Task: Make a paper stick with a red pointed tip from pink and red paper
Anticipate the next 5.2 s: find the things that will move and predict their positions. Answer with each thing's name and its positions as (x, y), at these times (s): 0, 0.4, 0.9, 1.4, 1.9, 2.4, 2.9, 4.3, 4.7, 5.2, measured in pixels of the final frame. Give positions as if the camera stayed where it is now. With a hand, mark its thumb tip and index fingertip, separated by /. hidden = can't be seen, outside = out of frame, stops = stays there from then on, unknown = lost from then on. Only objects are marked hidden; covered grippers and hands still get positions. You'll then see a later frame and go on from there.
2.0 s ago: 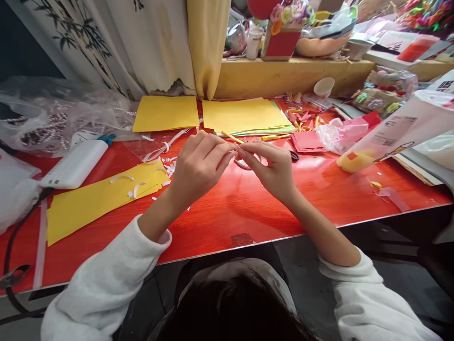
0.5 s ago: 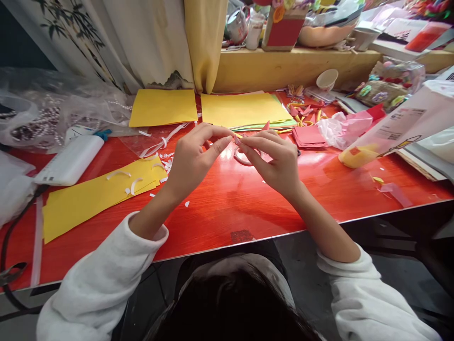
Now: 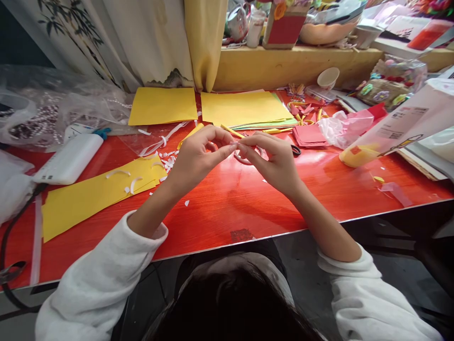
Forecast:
pink paper strip: hidden hidden hidden hidden hidden hidden hidden (225, 138) (226, 142) (236, 138)
left hand: (235, 146)/(234, 146) (235, 146)/(237, 149) (233, 142)/(234, 142) (235, 148)/(236, 145) (234, 145)/(236, 147) (234, 146)/(237, 149) (232, 146)/(236, 150) (224, 132)/(224, 142) (221, 127)/(223, 133) (232, 138)/(233, 146)
right hand: (241, 148)/(237, 153) (240, 149)/(240, 155) (243, 148)/(235, 151) (242, 148)/(235, 150) (244, 148)/(234, 151) (244, 148)/(234, 151) (244, 149)/(234, 152) (240, 147)/(228, 139) (257, 126)/(241, 135) (244, 138)/(240, 144)

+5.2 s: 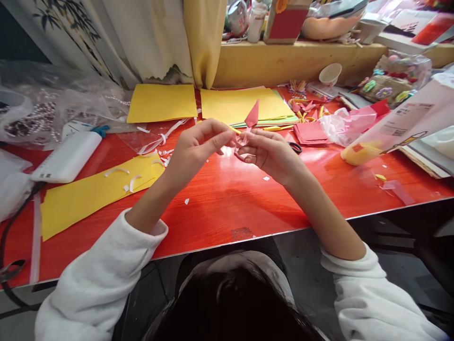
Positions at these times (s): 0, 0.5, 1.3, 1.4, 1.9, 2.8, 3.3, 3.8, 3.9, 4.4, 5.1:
paper stick with red pointed tip: (248, 127) (254, 126) (243, 122) (243, 123) (242, 123) (242, 125) (240, 130) (240, 125) (238, 129) (240, 133) (227, 131)
pink paper strip: (237, 135) (233, 131) (239, 146) (238, 146) (238, 146) (239, 146) (238, 151) (243, 145) (241, 147) (241, 150) (229, 148)
left hand: (233, 135)/(233, 143) (237, 146)/(229, 131) (241, 155)/(236, 147) (240, 156)/(236, 148) (239, 156)/(240, 142) (238, 155)/(241, 143) (244, 159)/(239, 147) (234, 141)/(238, 136) (236, 141)/(239, 137) (243, 144)/(242, 148) (234, 133)/(232, 154)
right hand: (245, 135)/(241, 141) (248, 130)/(242, 135) (244, 136)/(233, 136) (244, 136)/(233, 135) (243, 136)/(231, 134) (239, 143)/(230, 144) (239, 145)/(233, 157) (239, 147)/(232, 149) (239, 148)/(235, 152) (237, 151)/(233, 157) (232, 148)/(232, 151)

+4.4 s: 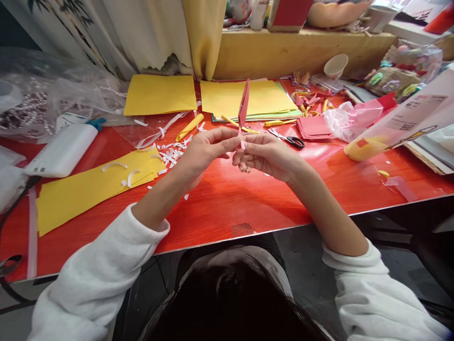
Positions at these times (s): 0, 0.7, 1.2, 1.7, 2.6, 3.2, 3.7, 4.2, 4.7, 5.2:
paper stick with red pointed tip: (241, 125) (228, 124) (227, 123) (224, 123) (227, 132) (220, 130) (219, 131) (221, 125) (239, 122) (237, 125)
pink paper strip: (243, 144) (229, 142) (230, 140) (228, 137) (231, 144) (225, 149) (226, 145) (230, 139) (235, 137) (232, 142)
left hand: (245, 137)/(243, 142) (235, 125)/(233, 148) (229, 139)/(228, 139) (229, 140)/(226, 142) (234, 145)/(225, 154) (225, 122)/(225, 137) (230, 128)/(227, 139) (228, 124)/(229, 134) (231, 143)/(232, 139) (226, 147)/(229, 144)
right hand: (238, 144)/(234, 151) (233, 141)/(233, 145) (234, 141)/(231, 142) (234, 145)/(230, 143) (233, 148)/(233, 154) (227, 148)/(224, 153) (222, 153)/(225, 161) (229, 142)/(229, 145) (237, 135)/(231, 137) (234, 138)/(232, 142)

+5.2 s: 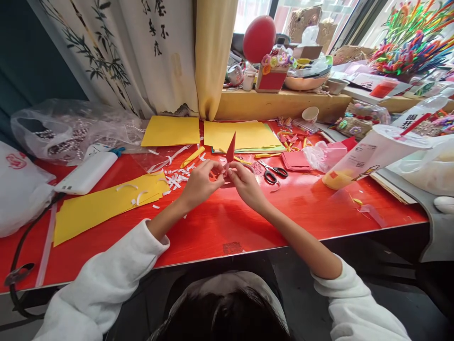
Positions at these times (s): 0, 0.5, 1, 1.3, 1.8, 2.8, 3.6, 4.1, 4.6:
paper stick with red pointed tip: (229, 160) (229, 158) (232, 158) (233, 157) (231, 158) (231, 159) (227, 164) (216, 155) (222, 155)
left hand: (221, 175)/(223, 173) (227, 174)/(228, 170) (229, 175)/(230, 171) (228, 175)/(230, 171) (227, 174)/(231, 169) (225, 173)/(229, 166) (222, 167)/(226, 169) (224, 164)/(220, 166) (225, 168)/(225, 173)

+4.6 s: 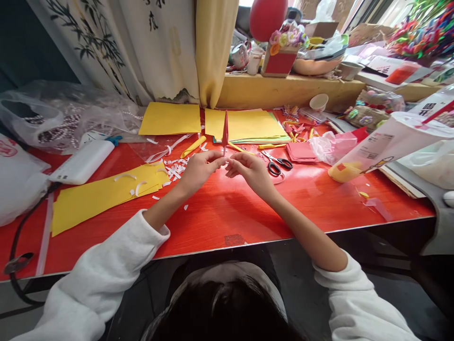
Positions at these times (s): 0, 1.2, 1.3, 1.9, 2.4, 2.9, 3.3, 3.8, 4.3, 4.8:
paper stick with red pointed tip: (225, 144) (222, 155) (222, 156) (224, 140) (207, 144) (213, 145) (226, 145) (220, 144) (222, 146) (214, 149)
pink paper strip: hidden (299, 125) (297, 109) (231, 153) (224, 156) (223, 159) stops
left hand: (228, 158)/(227, 163) (226, 166)/(222, 170) (226, 166)/(222, 169) (218, 152)/(218, 164) (218, 151)/(217, 163) (221, 153)/(219, 166) (221, 155)/(222, 171) (222, 157)/(226, 159) (223, 157)/(229, 159) (224, 156)/(229, 162)
right hand: (230, 160)/(228, 164) (301, 121)/(298, 122) (297, 118)/(293, 117) (237, 158)/(233, 150) (235, 156)/(238, 147) (230, 165)/(224, 160) (231, 165)/(224, 162) (226, 168)/(230, 160) (233, 162)/(227, 158) (234, 159)/(230, 155)

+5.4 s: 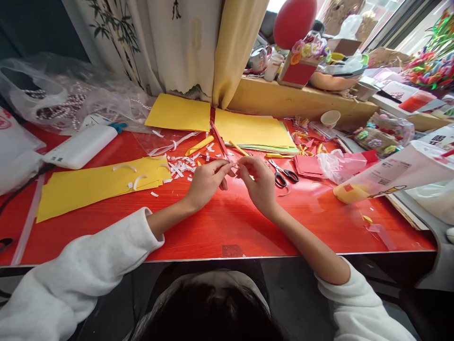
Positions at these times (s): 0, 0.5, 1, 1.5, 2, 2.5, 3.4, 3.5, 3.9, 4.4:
paper stick with red pointed tip: (226, 153) (226, 155) (229, 154) (234, 154) (227, 151) (232, 153) (234, 154) (234, 155) (230, 155) (229, 162)
left hand: (233, 163)/(235, 172) (233, 163)/(235, 173) (233, 164)/(233, 171) (234, 164)/(234, 173) (231, 162)/(232, 164) (232, 160)/(233, 169) (234, 170)/(238, 168) (235, 169)/(237, 169) (232, 167)/(233, 171) (235, 173)/(231, 172)

